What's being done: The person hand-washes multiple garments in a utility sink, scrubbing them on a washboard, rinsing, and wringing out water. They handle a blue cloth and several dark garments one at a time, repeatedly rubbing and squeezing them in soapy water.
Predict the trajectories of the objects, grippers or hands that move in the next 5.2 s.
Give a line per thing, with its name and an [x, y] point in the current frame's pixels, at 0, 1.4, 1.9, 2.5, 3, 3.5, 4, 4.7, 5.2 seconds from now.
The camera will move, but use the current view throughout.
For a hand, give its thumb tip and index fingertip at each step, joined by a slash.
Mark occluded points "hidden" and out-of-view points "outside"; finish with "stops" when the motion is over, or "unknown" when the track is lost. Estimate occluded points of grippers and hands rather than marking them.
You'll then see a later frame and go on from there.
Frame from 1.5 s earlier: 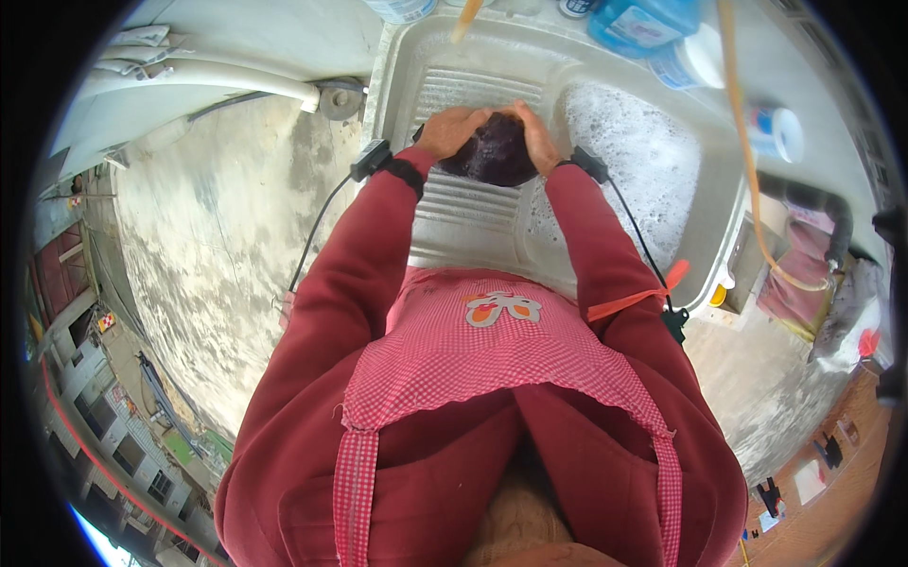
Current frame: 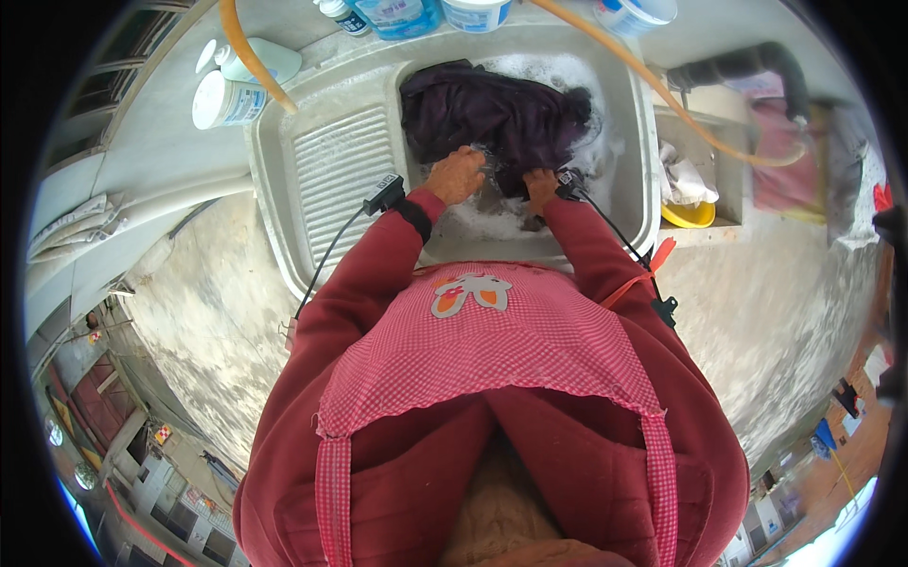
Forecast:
dark purple garment: [494, 119] [518, 77] [492, 128] [496, 126] [500, 125] [504, 139] [538, 153] [502, 149] [546, 104]

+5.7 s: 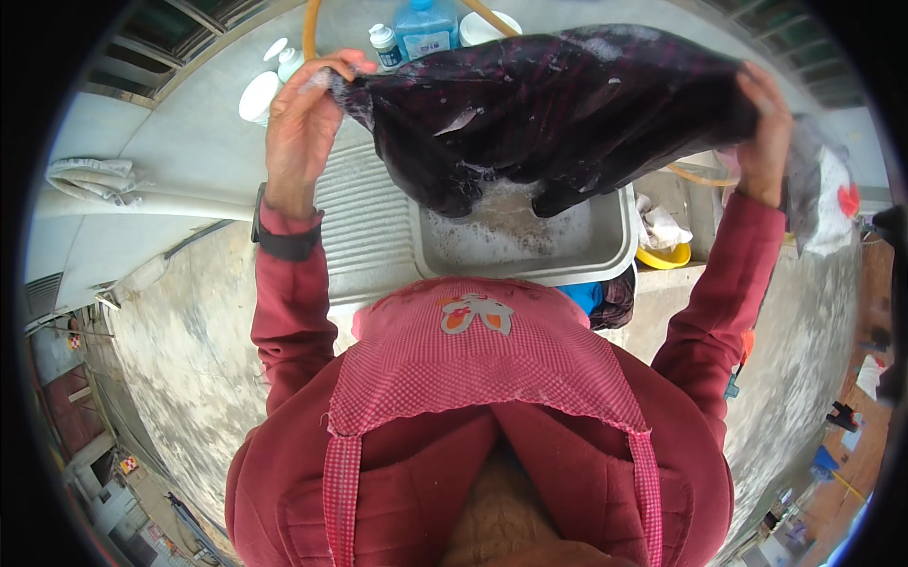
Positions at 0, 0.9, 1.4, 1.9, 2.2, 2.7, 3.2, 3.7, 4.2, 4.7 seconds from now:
dark purple garment: [539, 111] [508, 104] [492, 80] [334, 147] [349, 181] [351, 194] [361, 191] [348, 189] [357, 200] [356, 207]
left hand: [320, 77]/[343, 73] [489, 202]/[445, 120] [377, 95]/[405, 77] [295, 164]/[307, 145] [314, 202]/[290, 177] [386, 250]/[360, 219] [351, 156]/[341, 147] [374, 206]/[363, 193] [381, 221]/[366, 207] [377, 216]/[368, 204]
right hand: [741, 79]/[737, 58] outside [658, 66]/[648, 59] [388, 145]/[380, 135] [407, 163]/[412, 137] [370, 237]/[366, 213] [357, 153]/[368, 131] [366, 201]/[364, 182] [370, 218]/[369, 195] [369, 216]/[366, 197]

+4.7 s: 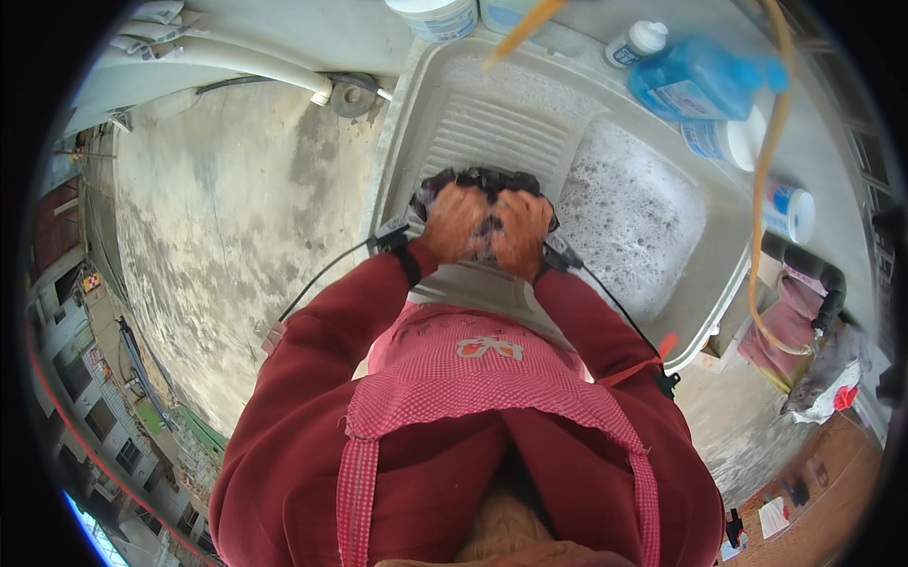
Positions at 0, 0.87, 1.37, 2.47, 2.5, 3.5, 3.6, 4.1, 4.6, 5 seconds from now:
dark purple garment: [485, 198] [493, 182] [500, 175] [489, 186] [489, 193] [491, 193] [496, 188] [500, 223] [636, 209] [629, 195]
left hand: [497, 212]/[492, 189] [501, 165]/[494, 145] [502, 147]/[493, 131] [499, 173]/[481, 144] [501, 192]/[483, 159] [492, 178]/[491, 170] [496, 170]/[494, 163] [452, 194]/[471, 176] [565, 181]/[581, 175] [587, 241]/[626, 218]
right hand: [493, 213]/[498, 187] [506, 163]/[509, 144] [511, 145]/[514, 130] [511, 181]/[513, 164] [508, 197]/[510, 179] [504, 179]/[504, 174] [509, 169]/[508, 166] [540, 227]/[535, 202] [643, 277]/[657, 261] [610, 277]/[623, 246]

